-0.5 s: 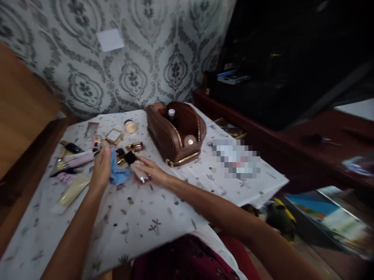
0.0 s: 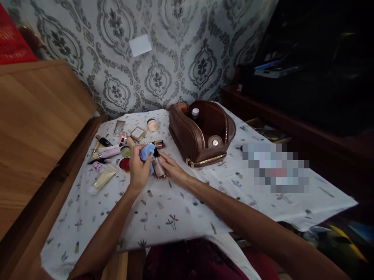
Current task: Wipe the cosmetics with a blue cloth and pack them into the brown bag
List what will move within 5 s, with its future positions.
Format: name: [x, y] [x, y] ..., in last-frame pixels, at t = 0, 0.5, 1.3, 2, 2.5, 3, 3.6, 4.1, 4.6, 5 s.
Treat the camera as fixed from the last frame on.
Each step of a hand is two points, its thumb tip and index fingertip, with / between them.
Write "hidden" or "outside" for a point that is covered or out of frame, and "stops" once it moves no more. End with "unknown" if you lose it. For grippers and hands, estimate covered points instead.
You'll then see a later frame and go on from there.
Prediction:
blue cloth: [147, 153] [154, 164] [159, 166] [141, 158] [161, 173] [148, 161] [148, 161] [161, 175] [150, 167] [152, 180]
foundation bottle with black cap: [158, 164] [162, 156] [159, 159] [157, 161] [167, 152] [160, 160] [163, 159] [167, 154] [161, 161] [165, 151]
left hand: [150, 153]/[146, 145] [154, 158]/[158, 149] [159, 167]/[165, 167] [143, 154]/[142, 149] [164, 173]/[167, 170] [151, 158]/[150, 152] [149, 157]/[150, 152] [164, 172]/[167, 168] [150, 155]/[149, 152] [157, 170]/[160, 160]
right hand: [156, 158]/[152, 152] [162, 151]/[160, 145] unknown

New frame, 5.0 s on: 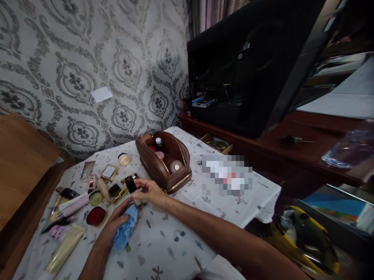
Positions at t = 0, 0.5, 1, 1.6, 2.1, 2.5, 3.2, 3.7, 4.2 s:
blue cloth: [126, 227] [129, 228] [131, 227] [132, 228] [132, 228] [133, 229] [133, 230] [133, 225] [137, 236]
foundation bottle with black cap: [133, 188] [132, 192] [155, 146] [159, 138] [157, 139] hidden hidden hidden [162, 145]
left hand: [129, 212]/[134, 197] [134, 211]/[134, 195] [136, 209]/[140, 203] [137, 209]/[141, 205] [138, 210]/[142, 206] [137, 211]/[142, 206] [138, 210]/[143, 207] [138, 209]/[143, 204] [136, 234]/[142, 225]
right hand: [131, 197]/[129, 186] [126, 203]/[126, 193] [150, 152]/[151, 145] [161, 141]/[156, 132] [156, 145]/[158, 140] [156, 147]/[159, 142] [158, 149]/[161, 145] [159, 145]/[159, 143] [147, 225]/[151, 231]

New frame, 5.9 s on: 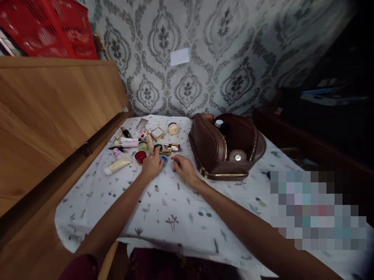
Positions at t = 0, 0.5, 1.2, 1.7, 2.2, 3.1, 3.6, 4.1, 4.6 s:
blue cloth: [164, 160] [165, 159] [158, 149] [141, 141] [139, 140] [142, 139] [145, 146] [140, 139] [139, 139]
left hand: [161, 158]/[159, 145] [162, 157]/[160, 149] [153, 151]/[155, 147] [146, 131]/[143, 128] [147, 136]/[145, 130] [147, 133]/[145, 131] [155, 138]/[152, 135] [145, 133]/[143, 131] [143, 129]/[140, 127]

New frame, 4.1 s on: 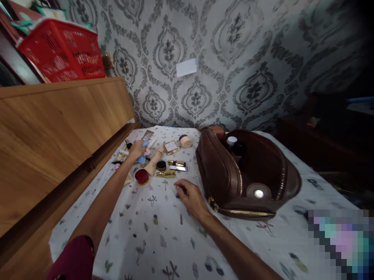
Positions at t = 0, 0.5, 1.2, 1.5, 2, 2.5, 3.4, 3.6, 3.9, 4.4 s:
blue cloth: [143, 154] [142, 153] [133, 163] [143, 189] [166, 193] [170, 191] [180, 182] [166, 180] [159, 180] [151, 169]
shiny rose-gold tube: [147, 135] [148, 137] [158, 150] [173, 173] [176, 171] [178, 169] [171, 188] [170, 192] [171, 188] [167, 173]
left hand: [148, 148]/[146, 145] [147, 143]/[144, 140] [144, 154]/[144, 153] [155, 183]/[160, 173] [174, 183]/[171, 169] [175, 184]/[173, 171] [178, 179]/[182, 167] [168, 169]/[169, 159] [162, 163]/[164, 163] [151, 157]/[152, 154]
right hand: [178, 188]/[173, 188] [179, 187]/[174, 188] [175, 182]/[174, 178] [177, 174]/[176, 176] [183, 174]/[178, 169] [180, 177]/[180, 170] [181, 176]/[174, 169] [178, 181]/[168, 178] [175, 185]/[167, 178] [174, 187]/[172, 178]

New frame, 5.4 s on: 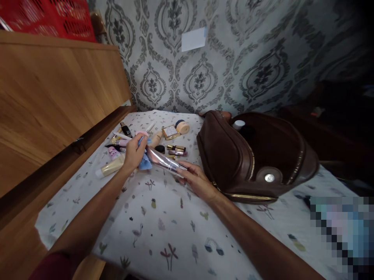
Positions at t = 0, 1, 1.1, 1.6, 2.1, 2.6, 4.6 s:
blue cloth: [144, 156] [153, 153] [152, 154] [172, 158] [154, 153] [170, 167] [155, 162]
shiny rose-gold tube: [164, 161] [168, 161] [168, 163] [171, 155] [168, 157] [187, 155] [197, 141]
left hand: [146, 137]/[149, 142] [153, 144]/[157, 140] [153, 144]/[156, 140] [172, 163]/[180, 153] [153, 144]/[156, 136] [177, 169]/[179, 154] [177, 136]/[164, 135]
right hand: [176, 169]/[171, 164] [179, 163]/[172, 169] [177, 165]/[172, 170] [180, 164]/[175, 166] [180, 165]/[173, 167] [180, 165]/[179, 160] [233, 141]/[231, 158]

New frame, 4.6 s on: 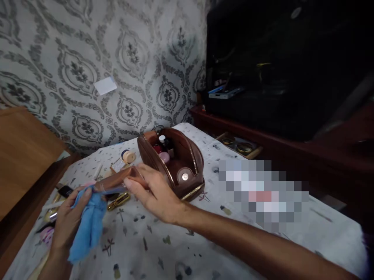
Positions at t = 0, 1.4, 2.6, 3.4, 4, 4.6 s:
blue cloth: [88, 226] [159, 208] [156, 213] [154, 215] [141, 243] [140, 241]
shiny rose-gold tube: [117, 183] hidden [148, 135] [146, 136] [148, 136] [149, 135]
left hand: [100, 186]/[96, 185] [151, 181]/[160, 166] [152, 180]/[162, 163] [150, 182]/[160, 165] [140, 206]/[145, 196] [137, 207]/[143, 201]

